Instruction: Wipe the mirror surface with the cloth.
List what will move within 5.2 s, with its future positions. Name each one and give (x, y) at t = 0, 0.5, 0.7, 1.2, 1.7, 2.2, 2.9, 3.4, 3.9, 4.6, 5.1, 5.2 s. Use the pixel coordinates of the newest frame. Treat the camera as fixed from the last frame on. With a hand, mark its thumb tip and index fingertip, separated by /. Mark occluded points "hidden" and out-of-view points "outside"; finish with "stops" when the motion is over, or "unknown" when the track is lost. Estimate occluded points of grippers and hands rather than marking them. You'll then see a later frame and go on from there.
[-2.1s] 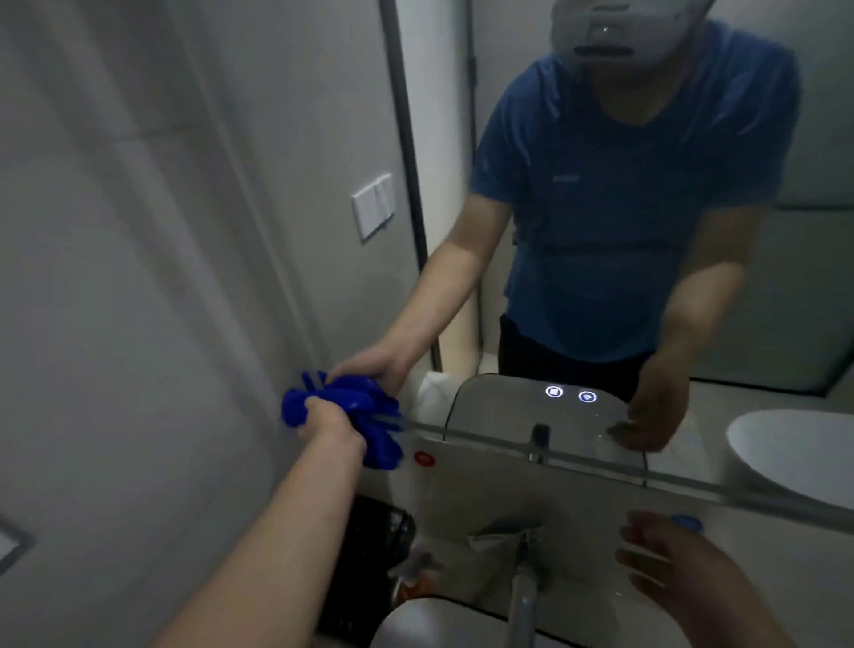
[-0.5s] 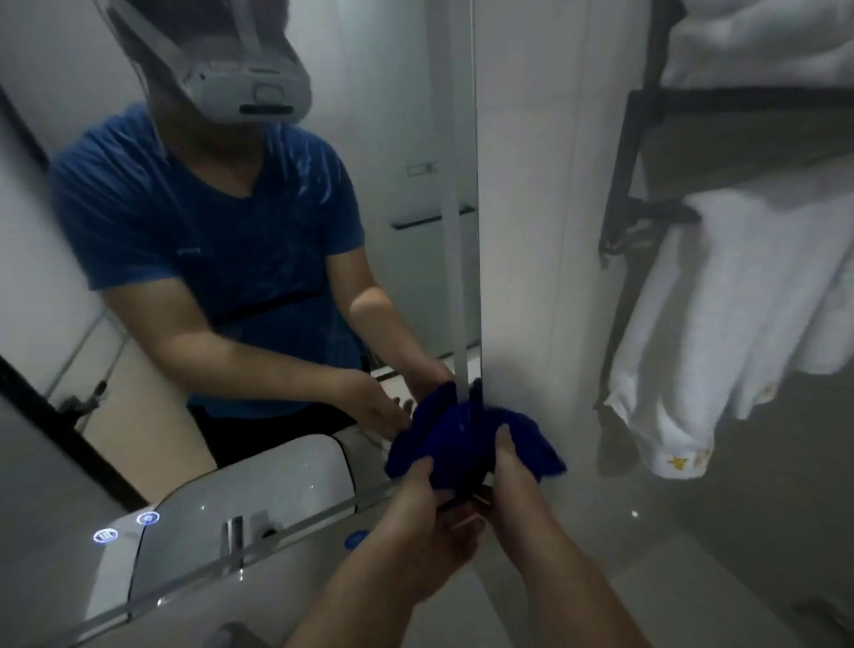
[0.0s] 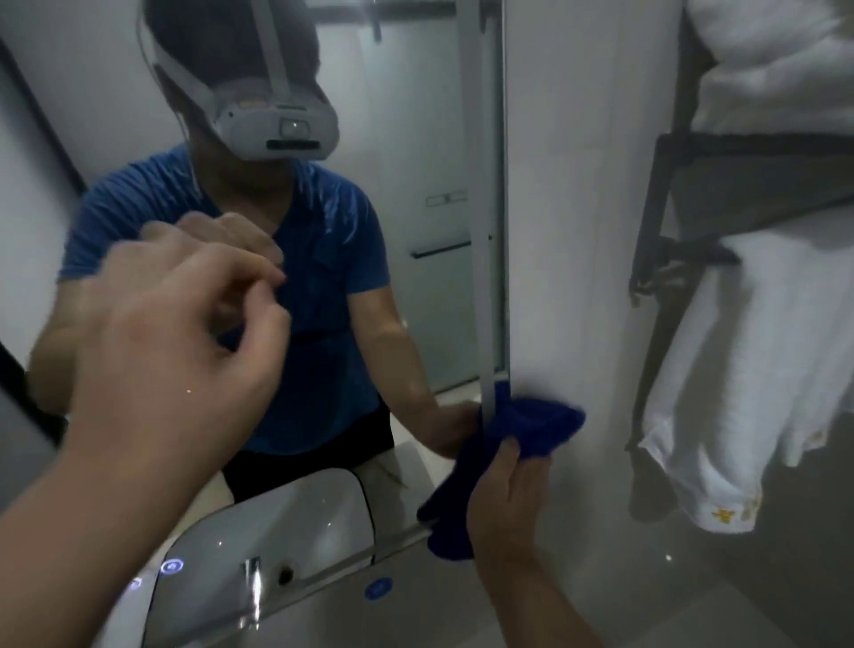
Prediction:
blue cloth: (504, 461) (472, 132) (396, 326) outside outside outside hidden outside hidden hidden outside outside
left hand: (262, 275)/(281, 277) (120, 175)/(75, 49) (113, 183)/(71, 54) (120, 205)/(102, 89) outside unknown
right hand: (513, 433)/(518, 425) (426, 168)/(412, 82) (337, 350)/(331, 330) outside outside outside unknown

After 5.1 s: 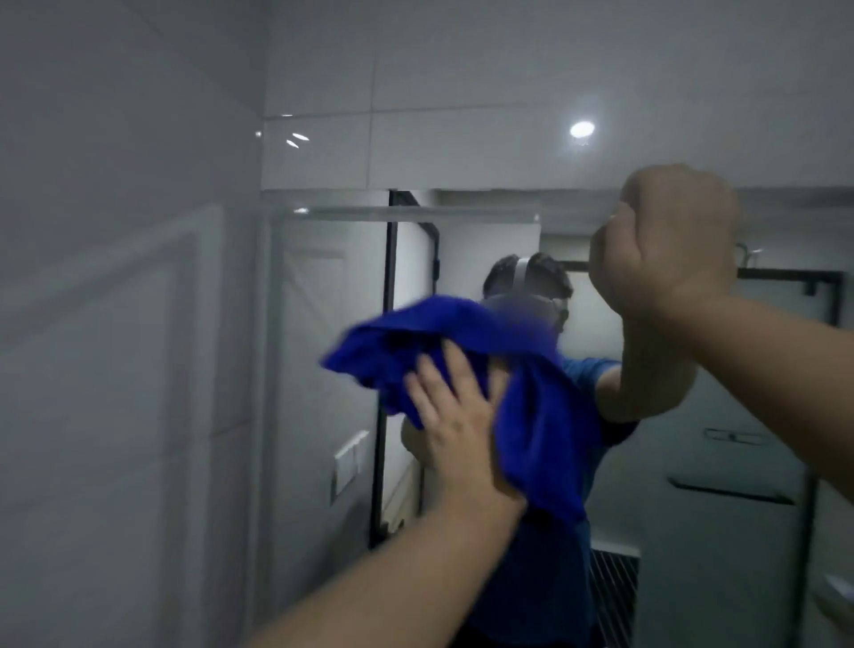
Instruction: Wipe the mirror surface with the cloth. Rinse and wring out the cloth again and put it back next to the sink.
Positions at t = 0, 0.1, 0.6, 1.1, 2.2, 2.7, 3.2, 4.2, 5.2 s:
blue cloth: (480, 387) (574, 494) outside outside outside outside outside outside outside
left hand: (524, 419)/(483, 355) (575, 545)/(586, 474) outside outside outside outside outside outside outside
right hand: (624, 213)/(642, 224) (624, 221)/(634, 220) outside outside outside outside outside outside outside

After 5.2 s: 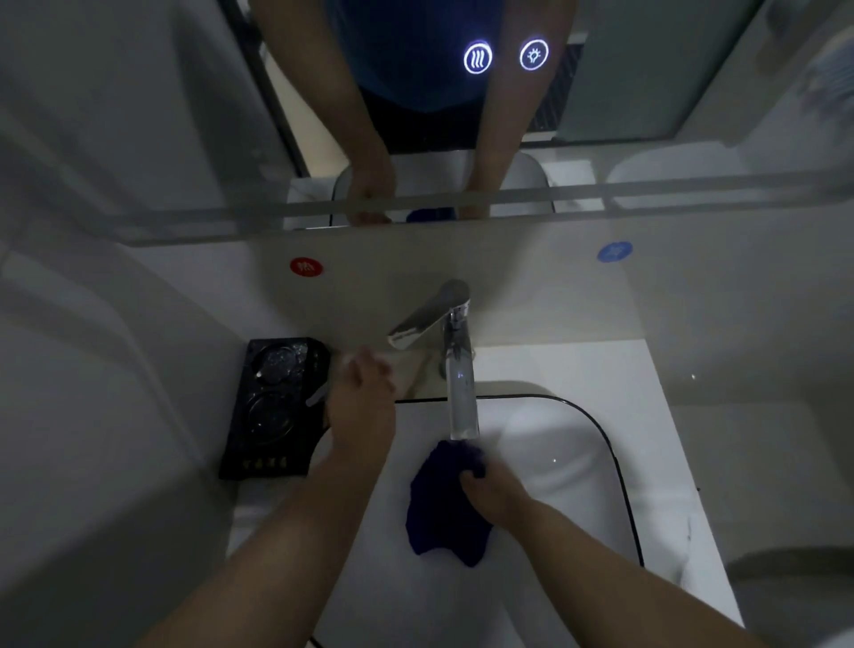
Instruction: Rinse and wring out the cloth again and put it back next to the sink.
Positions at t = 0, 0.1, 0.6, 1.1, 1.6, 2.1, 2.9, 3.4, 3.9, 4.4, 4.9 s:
blue cloth: (447, 502) (451, 502) (475, 535) (513, 500) (504, 551) (510, 565) (495, 568) (506, 610) (495, 587) (496, 543) (486, 540)
left hand: (372, 342)/(393, 369) (389, 431)/(406, 448) (490, 533)/(486, 501) (513, 546)/(492, 529) (507, 477)/(552, 526) (545, 610)/(533, 583) (537, 581)/(527, 560) (557, 585)/(522, 585) (510, 583)/(514, 583) (499, 552)/(483, 487) (510, 565)/(492, 559)
right hand: (469, 479)/(463, 474) (464, 482)/(463, 482) (486, 523)/(500, 522) (562, 402)/(594, 415) (502, 576)/(522, 575) (533, 486)/(518, 500) (564, 536)/(529, 499) (535, 567)/(476, 506) (528, 563)/(496, 510) (521, 577)/(519, 563) (513, 569)/(487, 473)

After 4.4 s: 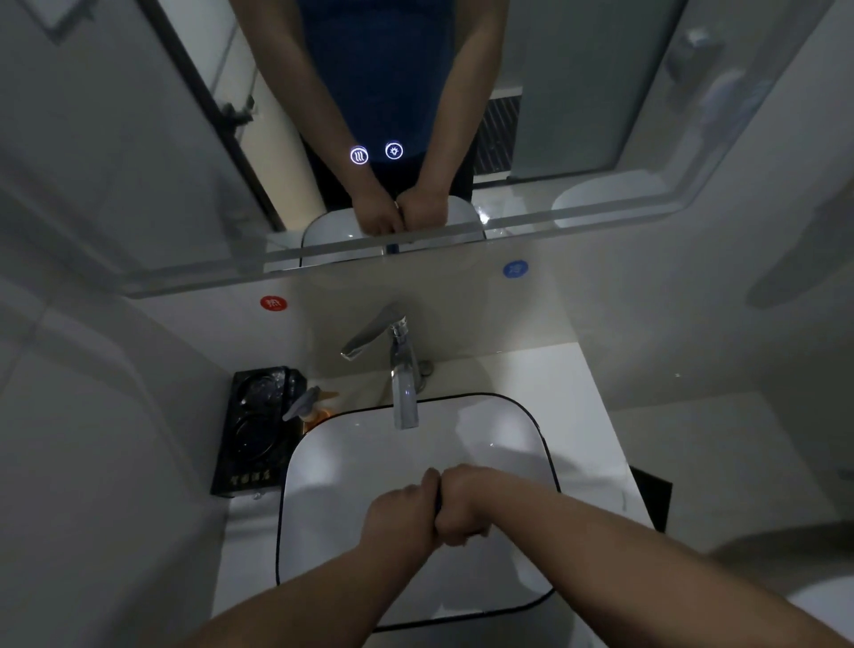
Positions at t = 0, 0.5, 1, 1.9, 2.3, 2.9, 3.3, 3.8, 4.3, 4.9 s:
blue cloth: (438, 510) (425, 505) (448, 509) (430, 508) (440, 531) (447, 537) (434, 507) (446, 531) (457, 531) (440, 495)
left hand: (446, 523)/(432, 472) (444, 521)/(436, 525) (452, 535)/(446, 528) unknown
right hand: (459, 536)/(461, 529) (456, 533)/(429, 455) (470, 522)/(464, 500) (451, 502)/(438, 460) (481, 507)/(442, 476) (483, 507)/(447, 477) (459, 512)/(449, 493) (469, 555)/(445, 511) (481, 530)/(455, 495) (450, 541)/(445, 516)

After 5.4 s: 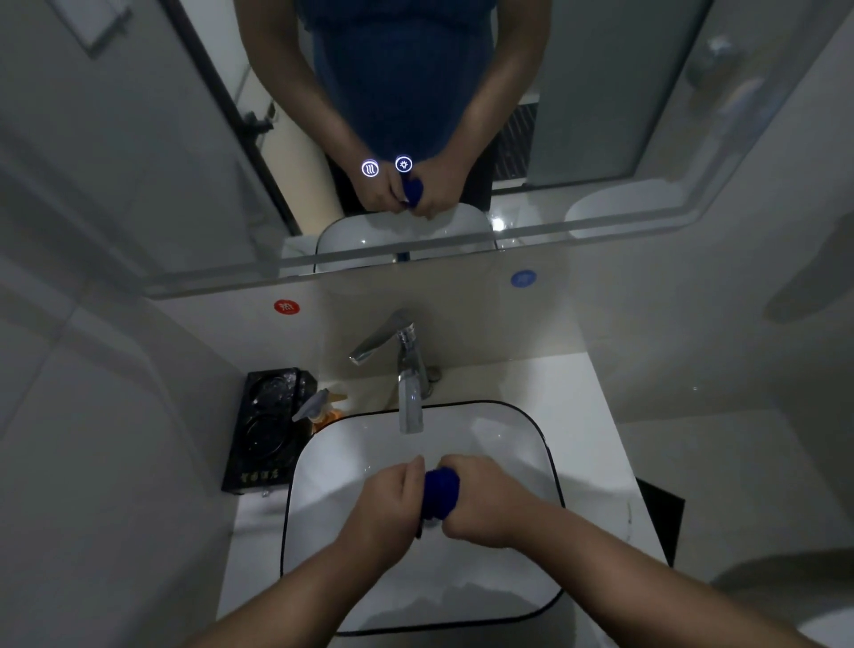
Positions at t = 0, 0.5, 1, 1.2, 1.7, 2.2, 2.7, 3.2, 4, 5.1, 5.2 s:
blue cloth: (438, 493) (453, 458) (459, 496) (464, 502) (402, 547) outside outside outside outside outside outside
left hand: (420, 455)/(431, 503) (466, 494)/(446, 457) (384, 479)/(414, 468) (301, 436)/(339, 445) (303, 459)/(305, 444) (185, 559)/(160, 440) (283, 583)/(294, 465) outside (163, 625)/(218, 565) (281, 519)/(340, 541) (249, 564)/(302, 560)
right hand: (448, 523)/(441, 498) (435, 460)/(444, 468) (495, 433)/(463, 434) (498, 449)/(462, 459) (481, 547)/(464, 489) outside/(392, 590) (453, 596)/outside outside outside/(754, 609) (494, 539)/(482, 465) (457, 589)/(431, 500)

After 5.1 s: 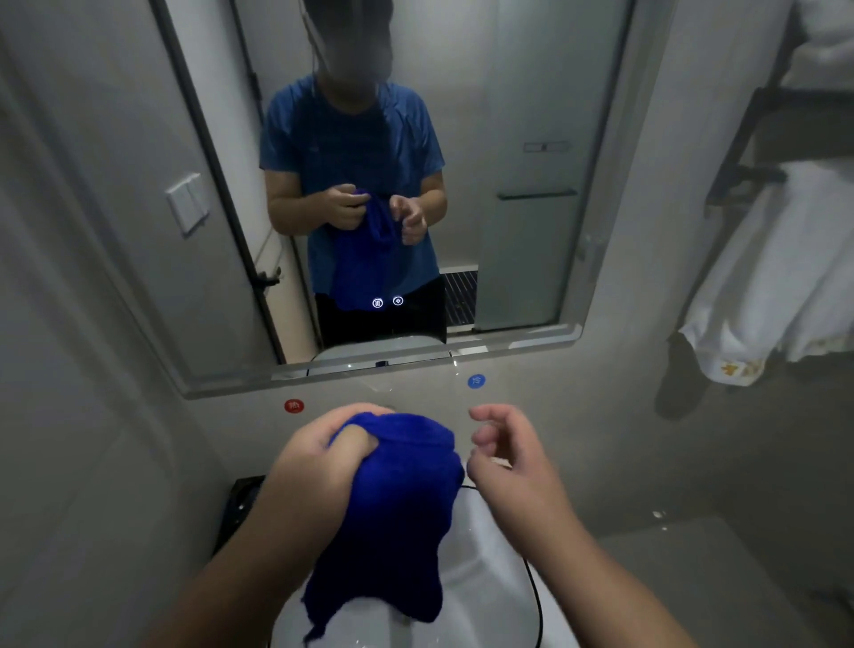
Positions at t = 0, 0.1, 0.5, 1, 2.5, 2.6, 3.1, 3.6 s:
blue cloth: (391, 510) (390, 508) (441, 504) (444, 524) (440, 514) (459, 507) (547, 552) (549, 466)
left hand: (367, 438)/(402, 430) (365, 438)/(389, 433) (386, 517)/(408, 429) (418, 451)/(437, 452) (416, 450)/(428, 447) (422, 452)/(432, 445) (502, 523)/(503, 529) (525, 447)/(503, 437)
right hand: (468, 464)/(459, 423) (452, 478)/(433, 456) (453, 442)/(437, 435) (463, 481)/(449, 465) (467, 467)/(479, 459) (482, 473)/(464, 497) (567, 531)/(570, 547) (572, 461)/(577, 470)

